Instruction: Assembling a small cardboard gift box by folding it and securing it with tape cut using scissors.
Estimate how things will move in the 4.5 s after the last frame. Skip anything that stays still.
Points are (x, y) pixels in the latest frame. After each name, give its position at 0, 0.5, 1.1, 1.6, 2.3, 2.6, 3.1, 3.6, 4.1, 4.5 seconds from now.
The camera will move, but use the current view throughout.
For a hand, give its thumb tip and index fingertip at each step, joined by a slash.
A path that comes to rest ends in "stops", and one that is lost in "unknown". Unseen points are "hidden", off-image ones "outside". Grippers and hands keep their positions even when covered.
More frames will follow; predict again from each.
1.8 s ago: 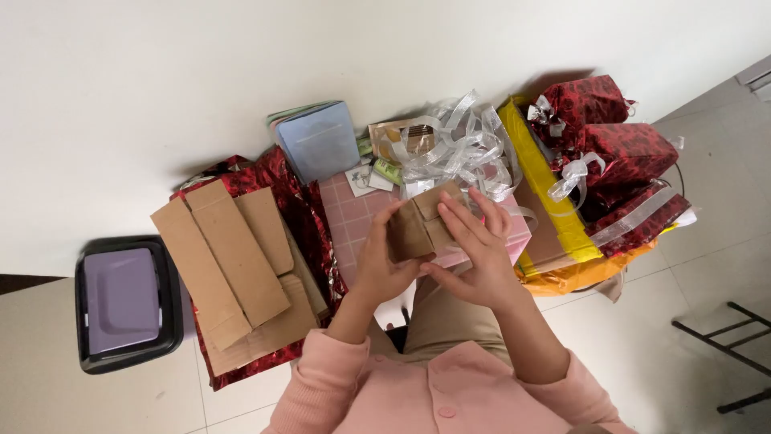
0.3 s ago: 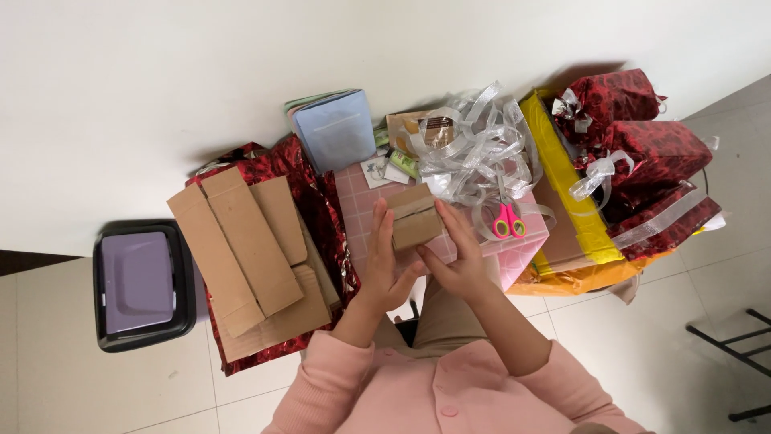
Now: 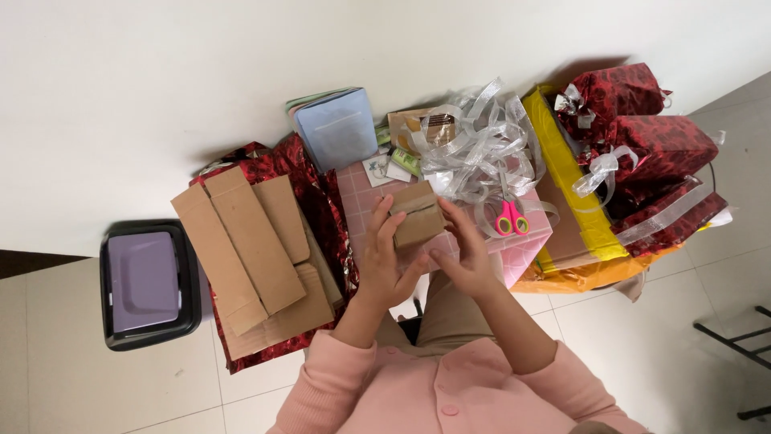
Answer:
left hand: (432, 257)/(404, 213) (434, 242)/(409, 192) (420, 239)/(401, 200) (414, 236)/(398, 202) (423, 241)/(398, 212) (421, 240)/(398, 212) stops
right hand: (424, 250)/(440, 198) (435, 229)/(437, 203) (425, 228)/(429, 198) (433, 224)/(437, 211) (431, 233)/(434, 228) (434, 235)/(429, 236) (431, 242)/(438, 227) (431, 231)/(430, 231) (437, 228)/(434, 232) (432, 232)/(444, 226)

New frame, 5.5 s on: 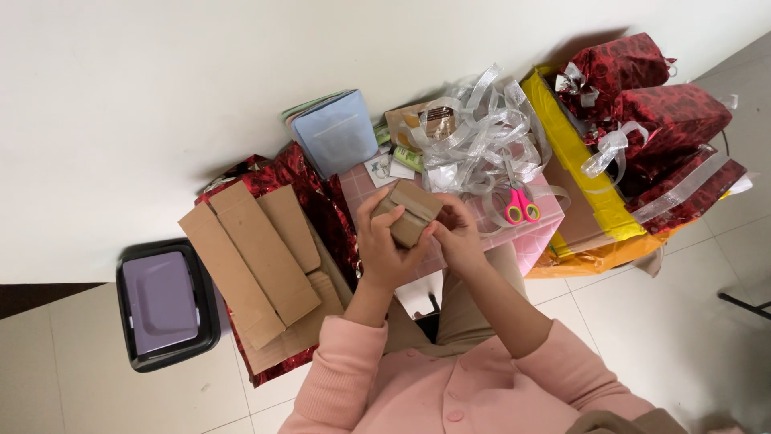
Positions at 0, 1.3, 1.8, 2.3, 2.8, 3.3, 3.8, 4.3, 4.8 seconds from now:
small brown cardboard box: (407, 213) (406, 212) (404, 232) stops
roll of clear tape: (492, 209) (492, 209) (492, 209) (492, 209) (497, 211) (526, 207) (524, 221) (533, 222) (562, 229)
pink-handled scissors: (518, 199) (518, 199) (518, 199) (531, 197) (528, 193) (565, 204) (546, 229) (520, 207) (520, 207)
left hand: (434, 226)/(401, 209) (436, 249)/(420, 219) (521, 241)/(523, 236) (524, 265)/(526, 263) (503, 226)/(503, 206) (517, 220)/(499, 195) (516, 241)/(504, 214) (525, 242)/(520, 224) (534, 247)/(547, 240)
right hand: (424, 223)/(431, 200) (440, 226)/(450, 193) (537, 227)/(549, 210) (519, 218)/(533, 200) (515, 209)/(527, 189) (553, 226)/(573, 215) (531, 230)/(543, 210) (571, 208)/(556, 203) (601, 218)/(599, 209)

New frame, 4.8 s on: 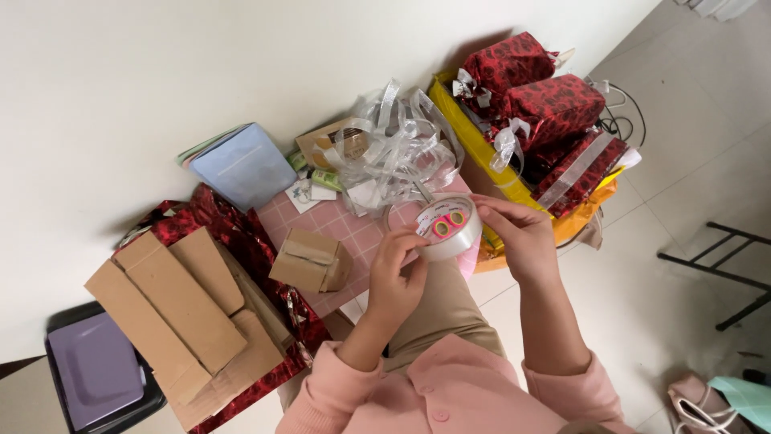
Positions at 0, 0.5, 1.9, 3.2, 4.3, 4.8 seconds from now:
small brown cardboard box: (310, 262) (310, 262) (310, 262) (310, 262) (303, 252) (298, 244)
roll of clear tape: (448, 228) (370, 305) (261, 312) (255, 310) (273, 288) (266, 282)
left hand: (423, 251)/(428, 244) (399, 339)/(376, 357) (268, 319)/(278, 300) (264, 303)/(274, 325) (278, 292)/(280, 299) (284, 278)/(267, 262)
right hand: (480, 210)/(478, 202) (401, 250)/(394, 247) (323, 208)/(322, 209) (327, 224)/(326, 225) (343, 248)/(315, 224) (328, 263)/(313, 210)

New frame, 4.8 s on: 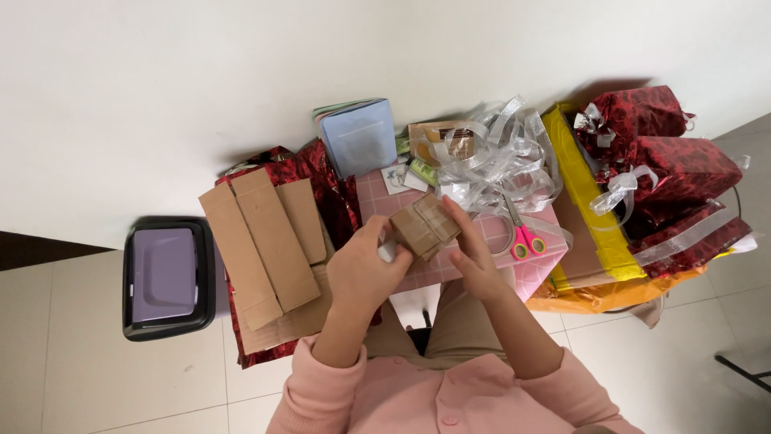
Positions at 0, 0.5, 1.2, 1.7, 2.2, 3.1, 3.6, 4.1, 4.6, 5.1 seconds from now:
small brown cardboard box: (424, 227) (420, 228) (413, 233) (408, 227) (406, 219) (403, 216) (406, 213) (409, 217) (408, 230) (424, 229)
left hand: (400, 252)/(389, 232) (391, 241)/(404, 210) (390, 251)/(404, 215) (419, 249)/(401, 207) (413, 244)/(400, 203) (412, 237)/(400, 197) (418, 243)/(403, 194) (422, 238)/(407, 200) (420, 255)/(406, 214) (413, 257)/(392, 212)
right hand: (449, 253)/(446, 201) (432, 249)/(430, 234) (433, 253)/(428, 249) (427, 248)/(419, 247) (416, 270)/(412, 269) (423, 242)/(413, 241) (419, 244)/(415, 238) (423, 235)/(419, 227) (416, 262)/(409, 228) (425, 260)/(451, 206)

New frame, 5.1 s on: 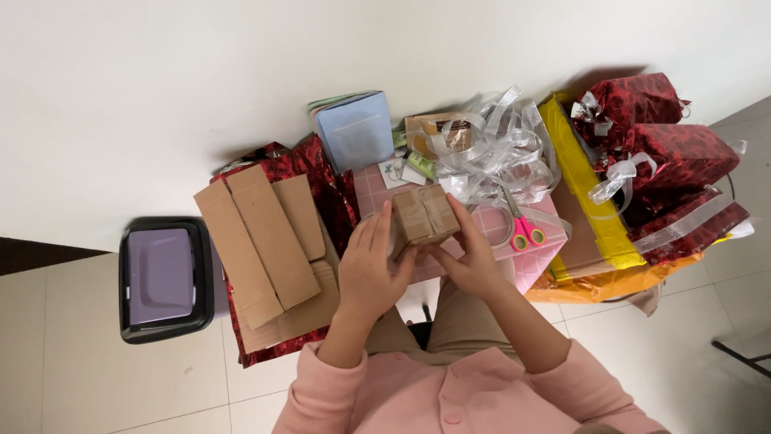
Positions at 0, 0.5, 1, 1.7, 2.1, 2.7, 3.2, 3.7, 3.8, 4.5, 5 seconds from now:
small brown cardboard box: (424, 217) (437, 214) (438, 214) (426, 215) (441, 215) (451, 213) (451, 218) (451, 215) (449, 217) (433, 228) (451, 229)
roll of clear tape: hidden (394, 245) (393, 240) (402, 244) (408, 247) (413, 219) (436, 227) (433, 224) (444, 215) (435, 214) (448, 220)
left hand: (413, 246)/(391, 201) (392, 239)/(408, 223) (411, 225)/(392, 220) (411, 223)/(400, 199) (442, 243)/(418, 195) (440, 252)/(422, 233) (453, 223)/(425, 230) (454, 214)/(422, 216) (459, 207)/(441, 197) (449, 208)/(438, 203) (457, 218)/(451, 210)
right hand: (425, 250)/(450, 195) (450, 243)/(457, 187) (449, 242)/(456, 187) (452, 239)/(470, 188) (436, 259)/(454, 197) (429, 253)/(463, 214) (428, 251)/(461, 222) (436, 243)/(461, 219) (441, 238)/(459, 222) (445, 247)/(441, 259) (529, 258)/(532, 245)

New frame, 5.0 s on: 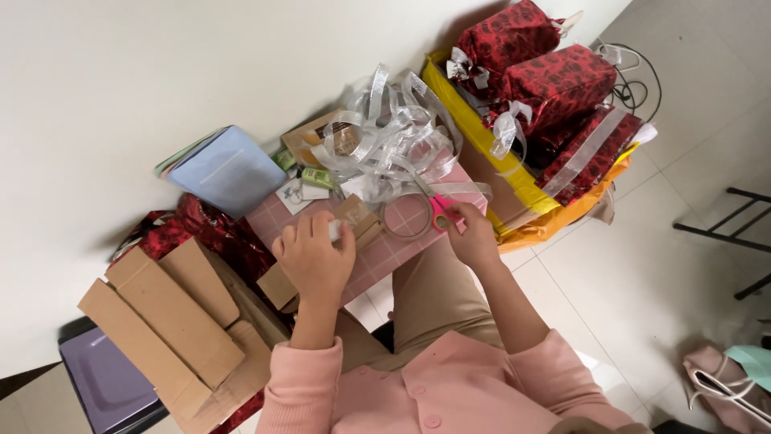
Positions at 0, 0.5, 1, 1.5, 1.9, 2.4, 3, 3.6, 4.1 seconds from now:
small brown cardboard box: (331, 245) (328, 246) (322, 248) (314, 252) (315, 250) (317, 250) (319, 248) (318, 249) (315, 254)
roll of clear tape: (334, 231) (347, 225) (332, 230) (328, 232) (328, 231) (326, 233) (323, 234) (324, 236) (403, 230)
pink-handled scissors: (438, 205) (439, 203) (435, 214) (394, 264) (383, 244) (386, 249) (380, 258) (386, 242) (452, 223)
left hand: (343, 225)/(332, 221) (359, 217)/(343, 215) (342, 222)/(334, 222) (334, 223)/(326, 220) (334, 222)/(327, 220) (332, 222)/(326, 221) (329, 224)/(322, 222) (332, 224)/(324, 226) (403, 212)/(397, 210)
right hand: (448, 223)/(446, 210) (441, 220)/(444, 194) (441, 236)/(443, 202) (423, 271)/(400, 264) (399, 250)/(383, 243) (398, 259)/(386, 247) (390, 275)/(385, 251) (393, 257)/(391, 241) (449, 243)/(448, 220)

